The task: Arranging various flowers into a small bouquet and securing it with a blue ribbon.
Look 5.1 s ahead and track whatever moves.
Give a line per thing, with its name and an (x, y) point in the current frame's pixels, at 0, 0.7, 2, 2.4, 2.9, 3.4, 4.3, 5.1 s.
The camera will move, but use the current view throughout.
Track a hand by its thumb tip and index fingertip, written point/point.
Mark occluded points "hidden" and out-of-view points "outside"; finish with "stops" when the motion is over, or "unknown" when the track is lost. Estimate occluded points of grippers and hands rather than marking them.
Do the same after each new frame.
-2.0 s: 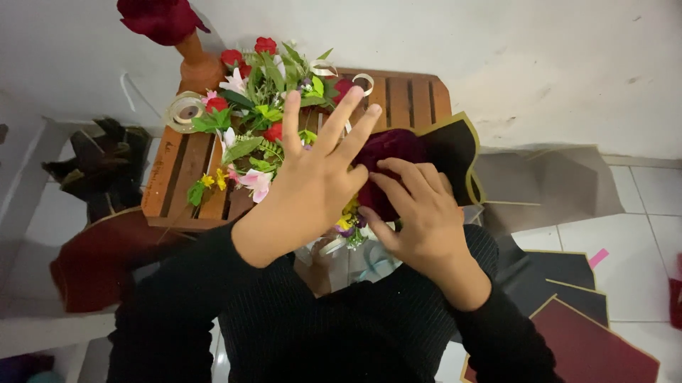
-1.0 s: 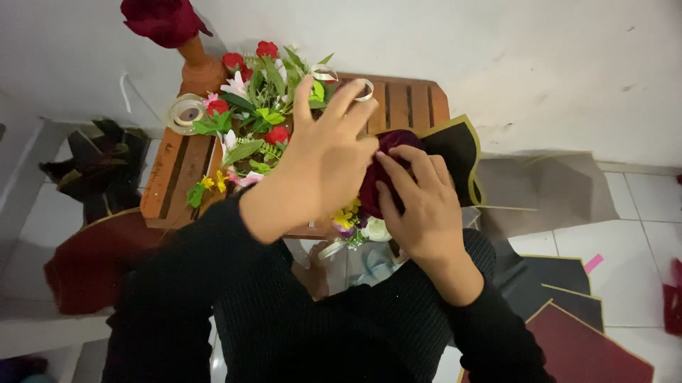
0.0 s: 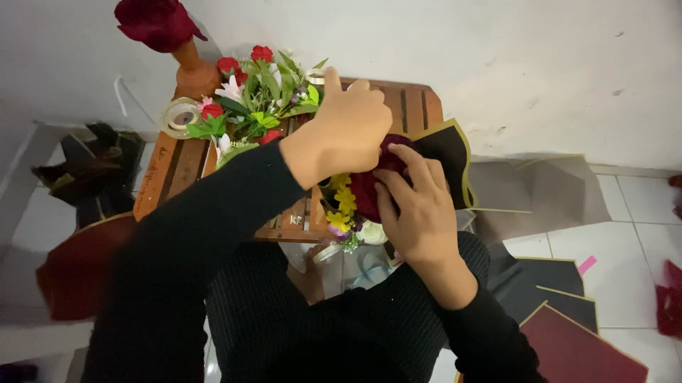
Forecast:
left hand: (369, 143)/(363, 137) (397, 146)/(374, 137) (356, 144)/(362, 137) (364, 202)/(366, 188) (357, 188)/(353, 187) (361, 193)/(355, 186) (370, 198)/(369, 210) (363, 210)/(368, 218)
right hand: (382, 187)/(377, 172) (396, 186)/(382, 159) (380, 227)/(389, 218) (392, 215)/(393, 199) (399, 207)/(402, 199) (397, 211)/(399, 204) (388, 209)/(385, 202) (386, 214)/(386, 209)

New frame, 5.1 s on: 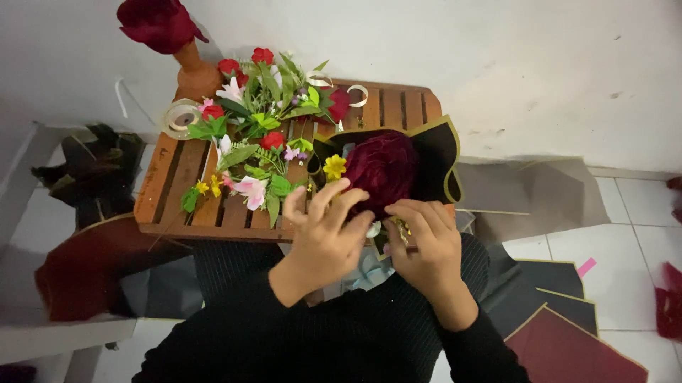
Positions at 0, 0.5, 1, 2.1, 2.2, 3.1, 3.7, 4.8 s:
left hand: (364, 210)/(369, 218) (356, 205)/(365, 220) (366, 212)/(368, 201) (388, 202)/(396, 182) (385, 203)/(387, 182) (342, 188)/(351, 193) (346, 178)/(341, 183) (348, 175)/(344, 167)
right hand: (386, 215)/(387, 209) (389, 213)/(380, 211) (398, 215)/(387, 196) (405, 213)/(405, 191) (408, 212)/(407, 194) (399, 216)/(396, 208) (366, 226)/(367, 209) (392, 218)/(393, 207)

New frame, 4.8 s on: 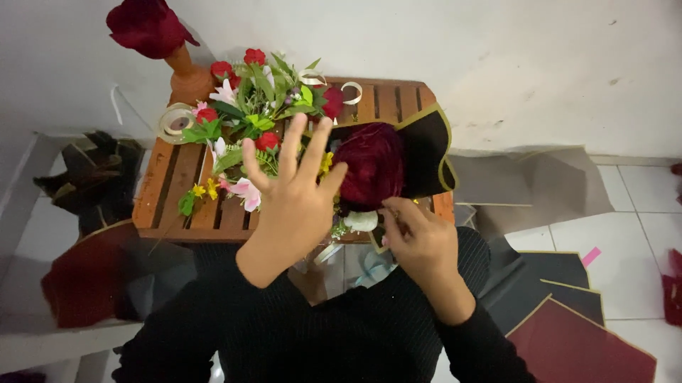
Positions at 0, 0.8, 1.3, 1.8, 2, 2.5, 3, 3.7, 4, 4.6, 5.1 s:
left hand: (341, 172)/(337, 164) (324, 182)/(324, 173) (330, 169)/(326, 172) (321, 170)/(314, 180) (322, 170)/(319, 170) (345, 204)/(353, 184) (359, 207)/(370, 191) (349, 199)/(346, 209) (336, 204)/(345, 198) (328, 185)/(331, 184) (336, 162)/(340, 155)
right hand: (388, 214)/(389, 203) (380, 206)/(373, 173) (369, 213)/(358, 171) (362, 221)/(353, 197) (362, 223)/(358, 194) (390, 216)/(387, 184) (396, 214)/(399, 187) (400, 208)/(401, 197) (384, 223)/(376, 207) (394, 216)/(394, 206) (401, 212)/(403, 184)

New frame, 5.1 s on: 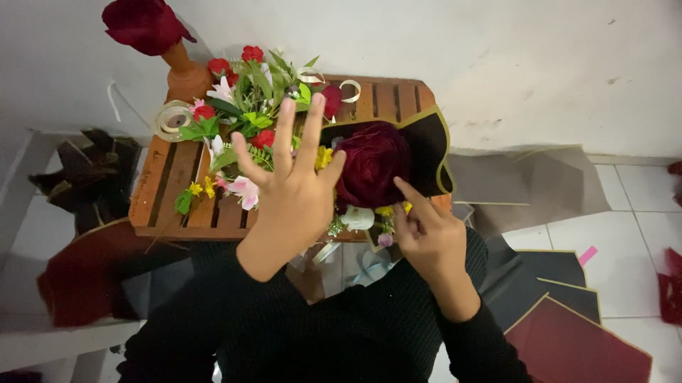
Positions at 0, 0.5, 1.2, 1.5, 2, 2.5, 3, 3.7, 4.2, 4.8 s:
flower bouquet in black gold-edged wrap: (377, 174) (378, 179) (379, 171) (377, 164) (374, 166) (374, 164) (372, 165) (378, 155) (381, 158) (376, 161)
left hand: (335, 159)/(339, 152) (358, 141)/(347, 139) (356, 114)/(345, 123) (334, 190)/(289, 146) (325, 167)/(304, 133) (319, 185)/(315, 134) (324, 163)/(318, 129) (332, 146)/(312, 122) (353, 192)/(314, 139) (338, 168)/(304, 142)
right hand: (400, 209)/(402, 181) (399, 210)/(394, 161) (389, 203)/(411, 154) (394, 195)/(408, 150) (345, 228)/(328, 207) (350, 213)/(344, 172) (342, 215)/(331, 200) (376, 203)/(363, 182) (362, 213)/(362, 192) (358, 225)/(356, 222)

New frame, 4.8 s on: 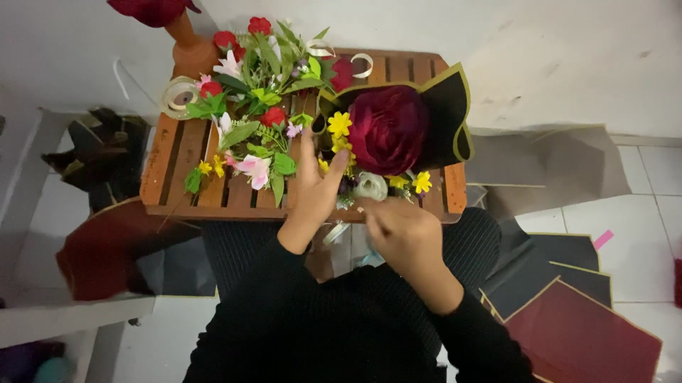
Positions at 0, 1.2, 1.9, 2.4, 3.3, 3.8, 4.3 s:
flower bouquet in black gold-edged wrap: (388, 143) (387, 134) (391, 137) (391, 136) (376, 110) (375, 121) (375, 131)
left hand: (347, 150)/(312, 123) (337, 176)/(337, 173) (345, 195)/(346, 180) (346, 190)/(321, 135) (338, 177)/(338, 154) (339, 189)/(337, 171) (341, 197)/(336, 174)
right hand: (368, 209)/(365, 206) (389, 186)/(398, 166) (391, 172)/(406, 191) (392, 175)/(407, 194) (386, 182)/(416, 140) (396, 175)/(429, 145) (372, 195)/(379, 173)

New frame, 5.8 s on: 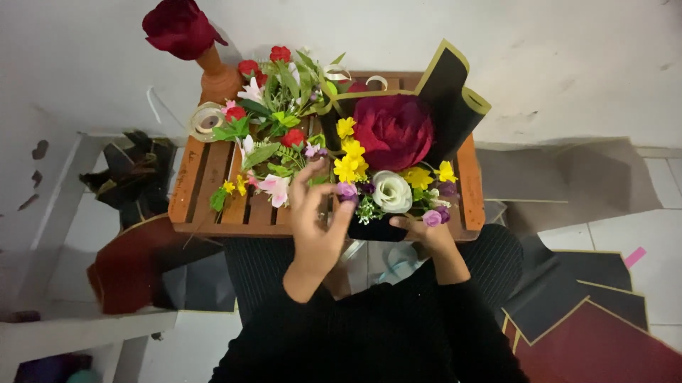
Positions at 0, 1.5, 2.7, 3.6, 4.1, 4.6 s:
left hand: (354, 199)/(348, 193) (343, 189)/(346, 191) (345, 193)/(344, 202) (340, 201)/(356, 202) (353, 189)/(350, 197) (355, 189)/(355, 185)
right hand: (385, 202)/(398, 194) (383, 210)/(400, 197) (381, 214)/(402, 186) (380, 216)/(394, 191) (382, 210)/(392, 185) (388, 227)/(397, 191)

